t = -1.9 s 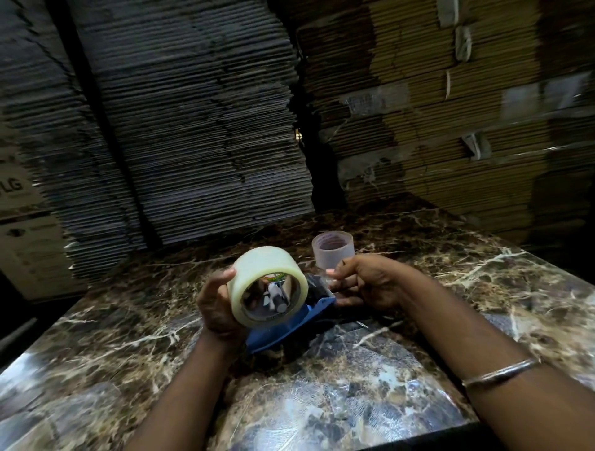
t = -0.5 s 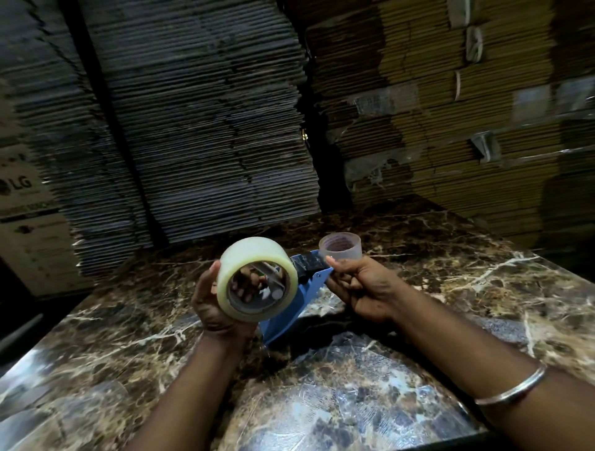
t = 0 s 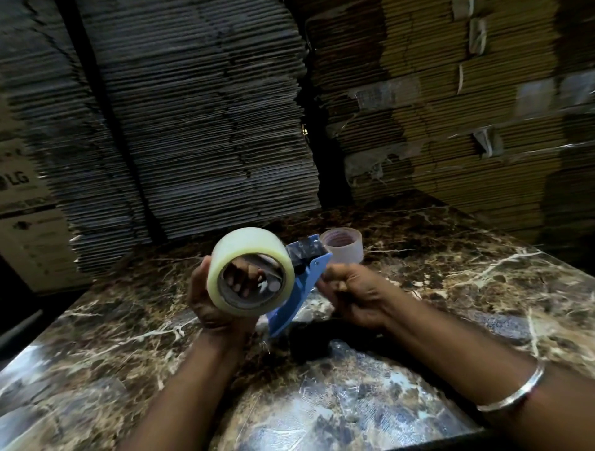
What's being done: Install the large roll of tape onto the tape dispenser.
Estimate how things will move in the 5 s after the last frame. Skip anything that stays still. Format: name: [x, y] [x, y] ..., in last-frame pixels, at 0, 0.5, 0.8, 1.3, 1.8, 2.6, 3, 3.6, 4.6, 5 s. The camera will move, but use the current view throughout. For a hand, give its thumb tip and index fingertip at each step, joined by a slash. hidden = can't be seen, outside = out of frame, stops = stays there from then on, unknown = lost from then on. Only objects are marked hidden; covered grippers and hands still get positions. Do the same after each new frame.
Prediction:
large roll of clear yellowish tape: hidden [233, 265] [232, 268] [247, 272] [256, 276] [282, 265] [299, 265] [301, 269] [303, 287] [302, 289]
blue tape dispenser: [288, 287] [277, 277] [270, 286] [280, 297] [285, 304] [301, 307] [308, 313] [308, 316] [312, 324] [309, 329]
small scrap of clear tape: hidden [318, 266] [332, 283] [346, 283] [347, 278] hidden hidden hidden hidden hidden

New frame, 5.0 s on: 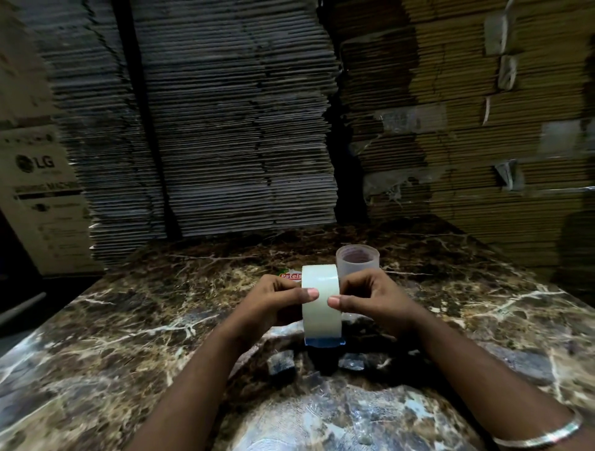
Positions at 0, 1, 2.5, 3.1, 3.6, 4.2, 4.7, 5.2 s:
large roll of clear yellowish tape: [321, 301] [302, 311] [302, 311] [303, 311] [303, 310] [318, 295] stops
blue tape dispenser: [324, 342] [333, 346] [331, 348] [330, 346] [331, 340] [340, 325] stops
left hand: [320, 300]/[321, 307] [291, 276]/[303, 292] [290, 283]/[292, 279] [290, 318]/[298, 284] [280, 357]/[296, 297] [302, 339]/[297, 286] [305, 342]/[299, 294] [305, 339]/[302, 288]
right hand: [325, 302]/[332, 306] [333, 269]/[330, 271] [326, 317]/[326, 287] [330, 329]/[327, 287] [345, 350]/[336, 313] [361, 335]/[355, 303] [358, 332]/[363, 302] [356, 330]/[353, 297]

